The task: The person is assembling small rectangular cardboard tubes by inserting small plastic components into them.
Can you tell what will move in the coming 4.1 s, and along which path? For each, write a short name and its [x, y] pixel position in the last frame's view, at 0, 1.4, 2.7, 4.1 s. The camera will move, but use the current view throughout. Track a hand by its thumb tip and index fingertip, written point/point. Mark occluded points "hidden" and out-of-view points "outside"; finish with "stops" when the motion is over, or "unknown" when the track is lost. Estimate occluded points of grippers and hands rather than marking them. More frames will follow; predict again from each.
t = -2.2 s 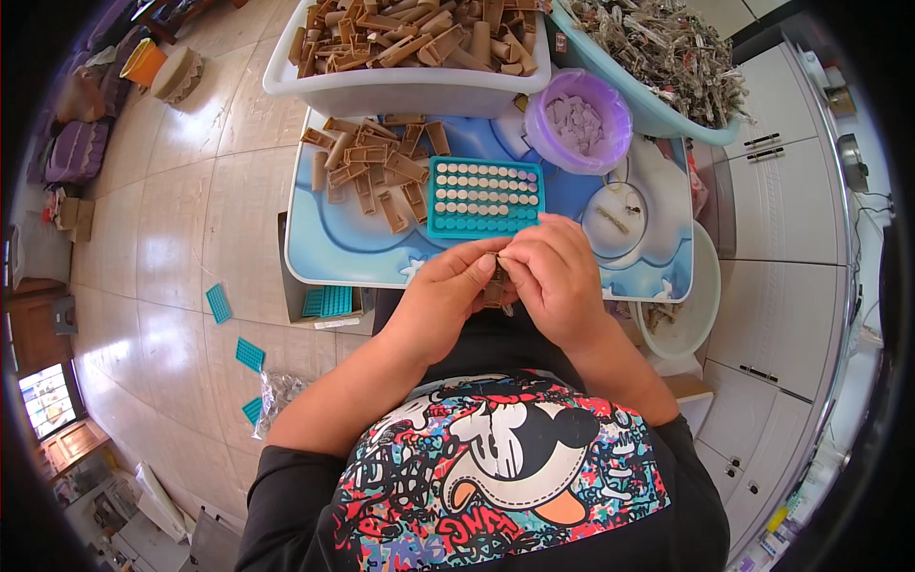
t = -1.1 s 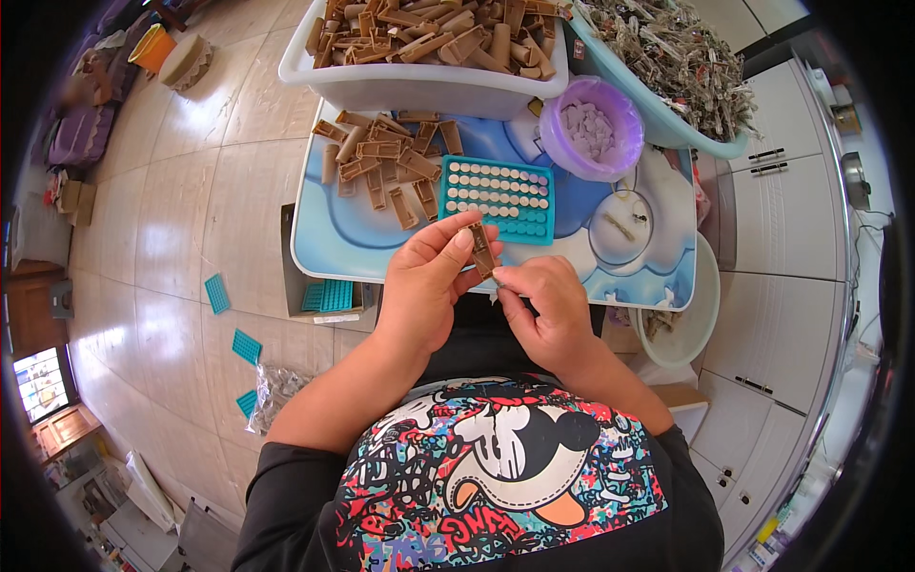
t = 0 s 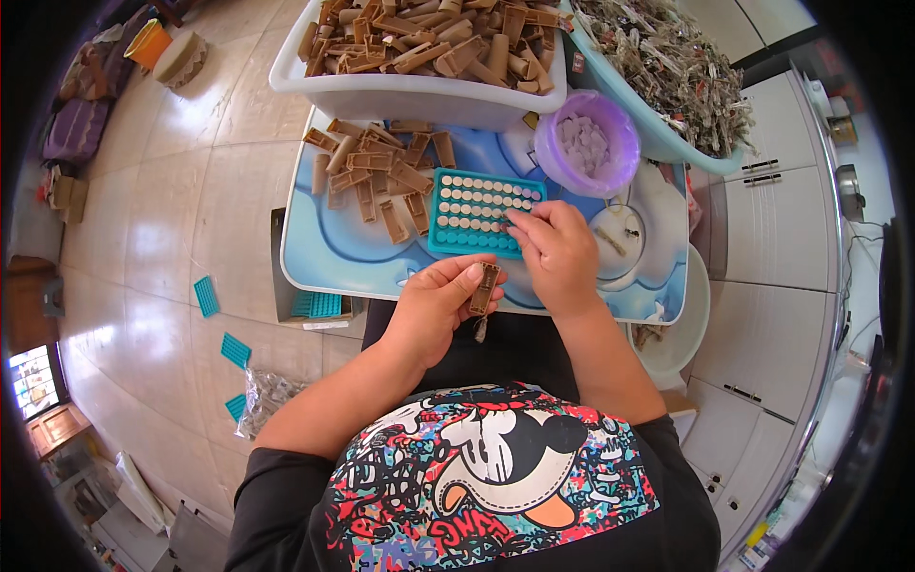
brown plastic casing half: [483, 289] [484, 281] [480, 279] [462, 294]
brown plastic casing cover: [393, 222] [393, 222] [393, 222] [515, 241]
left hand: [476, 265]/[490, 259] [473, 257]/[486, 246] [470, 252]/[484, 244] [458, 266]/[472, 261]
right hand: [518, 231]/[517, 215] [506, 233]/[508, 221] [499, 257]/[508, 249] [542, 237]/[541, 229]

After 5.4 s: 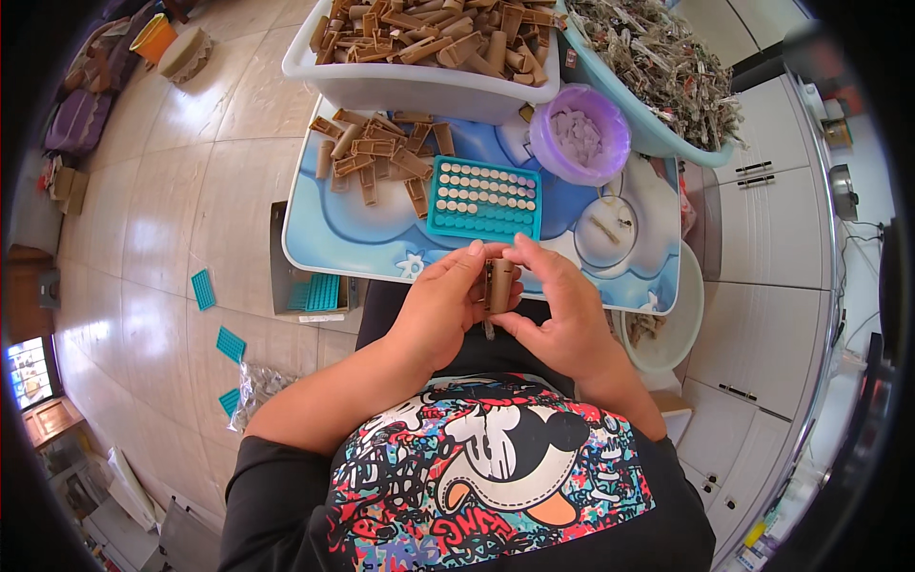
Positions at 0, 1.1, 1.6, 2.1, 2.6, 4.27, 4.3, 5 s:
brown plastic casing half: [483, 286] [519, 285] [515, 275] [488, 275] [492, 283] stops
brown plastic casing cover: [500, 286] [522, 281] [517, 271] [492, 275] [496, 282] stops
small clear plastic tab: hidden hidden hidden hidden [589, 139] [511, 268] stops
left hand: [471, 242]/[509, 251] [518, 305]/[514, 275] [512, 284]/[514, 264] [483, 250]/[507, 240] [487, 255]/[507, 251] [484, 253]/[505, 252] [486, 253]/[506, 253] [484, 253]/[513, 253]
right hand: [503, 318]/[518, 238] [539, 290]/[537, 261] [532, 271]/[529, 248] [573, 146]/[568, 140] [600, 133]/[603, 133] [524, 266]/[528, 263] [522, 268]/[526, 265] [517, 269]/[523, 266]

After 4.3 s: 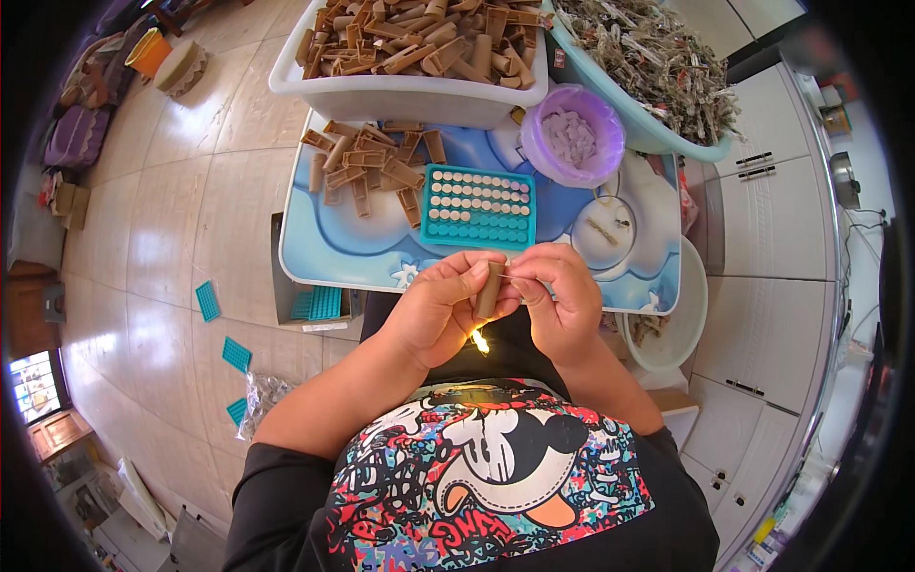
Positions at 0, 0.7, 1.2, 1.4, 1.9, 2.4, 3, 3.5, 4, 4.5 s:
brown plastic casing half: [486, 290] [488, 291] [495, 289] [497, 290] [490, 279] [499, 275] hidden hidden hidden hidden
brown plastic casing cover: [489, 289] [491, 291] [498, 289] [500, 290] [492, 278] [501, 273] hidden hidden hidden hidden
bundled LED light string: [479, 340] [481, 342] [487, 346] [491, 345] [494, 337] [496, 324] hidden hidden hidden hidden
brown plastic casing half: [360, 199] [360, 199] [360, 199] [360, 199] [360, 199] [360, 199] [355, 204] [351, 208] [480, 299] [479, 298]
bundled LED light string: [602, 232] [602, 232] [602, 232] [602, 232] [602, 232] [602, 232] [602, 232] [602, 232] [550, 308] [492, 339]
left hand: [480, 261]/[501, 261] [478, 261]/[508, 260] [483, 261]/[512, 259] [485, 263]/[514, 263] [481, 250]/[498, 257] [470, 258]/[483, 263] [359, 191]/[336, 187] [360, 210]/[364, 195] [500, 258]/[527, 279] [508, 277]/[518, 279]
right hand: [516, 276]/[520, 272] [511, 277]/[517, 273] [513, 272]/[521, 270] [514, 273]/[522, 271] [508, 270]/[520, 256] [501, 289]/[513, 269] [702, 294]/[709, 289] [646, 258]/[651, 250] [582, 305]/[585, 291] [515, 361]/[512, 348]

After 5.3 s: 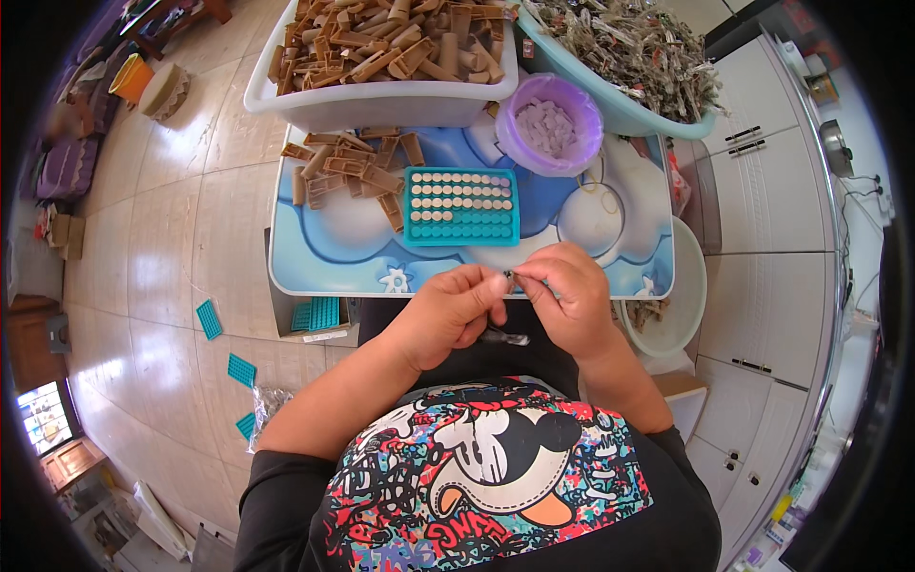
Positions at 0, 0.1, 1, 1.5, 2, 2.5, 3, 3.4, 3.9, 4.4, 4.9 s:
brown plastic casing half: [463, 294] [463, 294] [480, 295] [471, 283] [459, 271] [459, 271] [459, 272] [455, 278] [452, 291] [423, 265] [426, 261]
bundled LED light string: [503, 337] [503, 341] [487, 349] [488, 341] [474, 333] [475, 332] [465, 330] [464, 329] [454, 346] [442, 308] [444, 305]
left hand: [497, 276]/[508, 289] [466, 248]/[492, 259] [482, 268]/[504, 259] [465, 256]/[488, 252] [446, 242]/[463, 238] unknown
right hand: [522, 279]/[524, 272] [522, 278]/[527, 272] [506, 279]/[514, 278] [484, 307]/[498, 288] [473, 306]/[479, 296] [479, 304]/[479, 286] [471, 305]/[468, 290] [476, 296]/[475, 278] [468, 263]/[468, 255] [457, 224]/[459, 216] [448, 231]/[450, 223]

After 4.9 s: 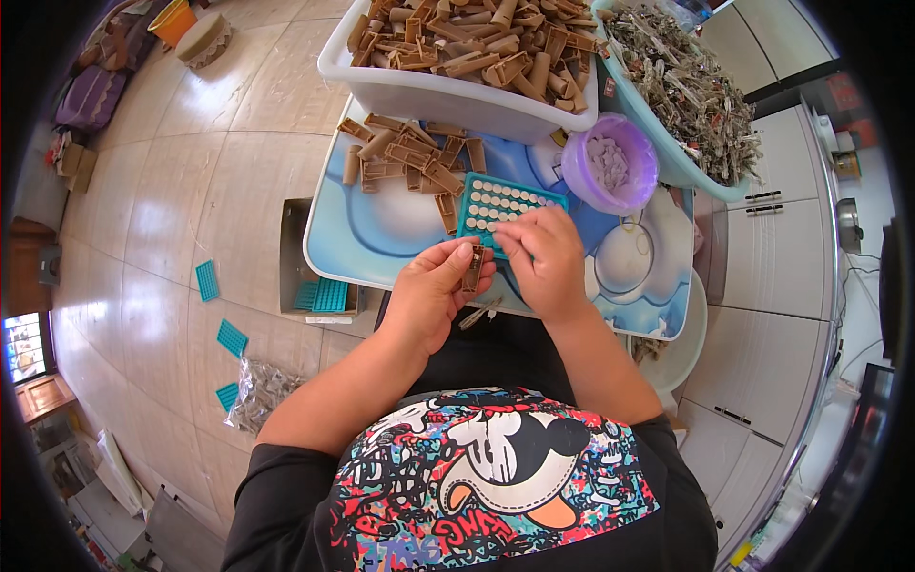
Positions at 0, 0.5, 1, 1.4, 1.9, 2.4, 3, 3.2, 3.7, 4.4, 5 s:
brown plastic casing half: [473, 269] [471, 267] [472, 266] [471, 266] [471, 264] [469, 268] [460, 274] [463, 274] [481, 283] [497, 289] [508, 295]
bundled LED light string: [478, 315] [475, 317] [478, 315] [479, 313] [480, 313] [477, 317] [475, 320] [475, 325] [499, 329] [504, 339] [500, 349]
brown plastic casing cover: [445, 179] [445, 179] [445, 179] [445, 179] [445, 179] [445, 179] [445, 179] [441, 182] [607, 258] [569, 279] [527, 304]
left hand: [464, 245]/[477, 241] [462, 243]/[475, 242] [461, 242]/[475, 240] [460, 241]/[475, 239] [461, 241]/[477, 240] [459, 242]/[478, 241] [455, 243]/[470, 247] [460, 243]/[476, 251] [479, 249]/[491, 247] [498, 258]/[511, 256] [496, 257]/[529, 267]
right hand: [498, 244]/[503, 237] [490, 251]/[500, 246] [496, 226]/[497, 213] [490, 228]/[490, 216] [491, 228]/[488, 217] [482, 256]/[492, 250] [463, 195]/[473, 181] [455, 184]/[464, 175] [612, 266]/[618, 252] [548, 301]/[577, 257] [513, 331]/[537, 275]

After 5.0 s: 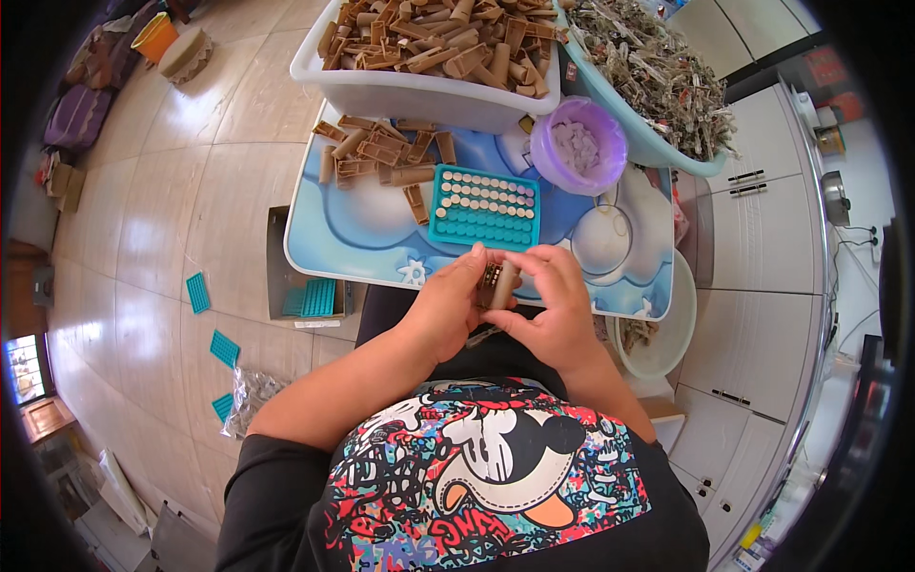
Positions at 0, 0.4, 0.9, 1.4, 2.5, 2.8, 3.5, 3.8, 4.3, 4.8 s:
brown plastic casing half: [488, 282] [492, 290] [509, 291] [520, 289] [482, 284] [478, 274] [481, 282] [485, 280] stops
bundled LED light string: [482, 336] [482, 339] hidden hidden [464, 335] [470, 317] [464, 328] [473, 330] [490, 328] [493, 326]
brown plastic casing cover: [503, 286] [496, 288] [511, 287] [522, 285] [486, 284] [481, 272] [484, 280] [489, 280] stops
small clear plastic tab: hidden hidden hidden hidden [587, 146] [562, 197] [528, 250] [513, 272] [504, 267] hidden
left hand: [473, 244]/[507, 253] [487, 250]/[520, 259] [516, 301]/[514, 255] [513, 299]/[512, 285] [482, 262]/[497, 261] [477, 253]/[492, 249] [483, 257]/[499, 256] [481, 258]/[500, 254] [476, 254]/[502, 252] [477, 256]/[508, 255]
right hand: [492, 316]/[512, 258] [488, 318]/[506, 262] [515, 298]/[516, 268] [537, 289]/[533, 269] [590, 141]/[589, 126] [575, 198]/[575, 177] [510, 272]/[514, 263] [522, 273]/[526, 262] [514, 271]/[520, 265] [506, 274]/[512, 268]

